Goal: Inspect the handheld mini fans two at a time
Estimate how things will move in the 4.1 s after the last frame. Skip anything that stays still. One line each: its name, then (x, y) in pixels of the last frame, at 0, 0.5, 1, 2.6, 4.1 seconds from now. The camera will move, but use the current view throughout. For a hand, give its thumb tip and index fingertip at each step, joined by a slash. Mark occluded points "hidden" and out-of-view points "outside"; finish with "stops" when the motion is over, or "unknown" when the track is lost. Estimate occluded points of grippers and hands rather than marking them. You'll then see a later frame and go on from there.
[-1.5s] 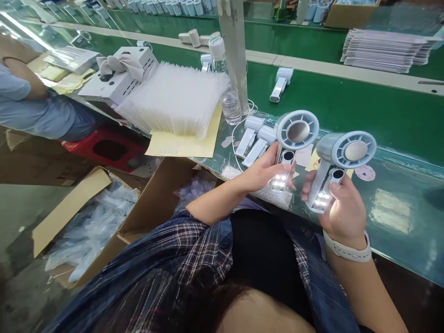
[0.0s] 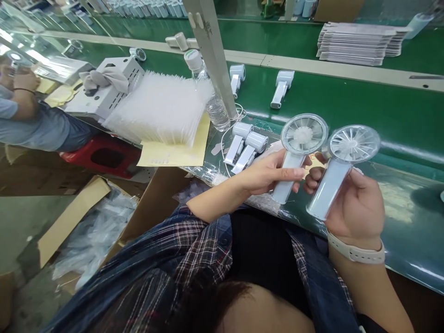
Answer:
light blue handheld mini fan: (297, 154) (312, 156) (311, 161) (264, 140) hidden
light blue handheld mini fan: (342, 166) (361, 173) (345, 176) (396, 195) (327, 169)
left hand: (308, 169)/(308, 163) (306, 170)/(298, 156) (306, 179)/(293, 161) (264, 118)/(277, 135) unknown
right hand: (349, 163)/(324, 169) (377, 174)/(364, 163) (350, 173)/(336, 167) (380, 177)/(361, 177) (316, 179)/(343, 158)

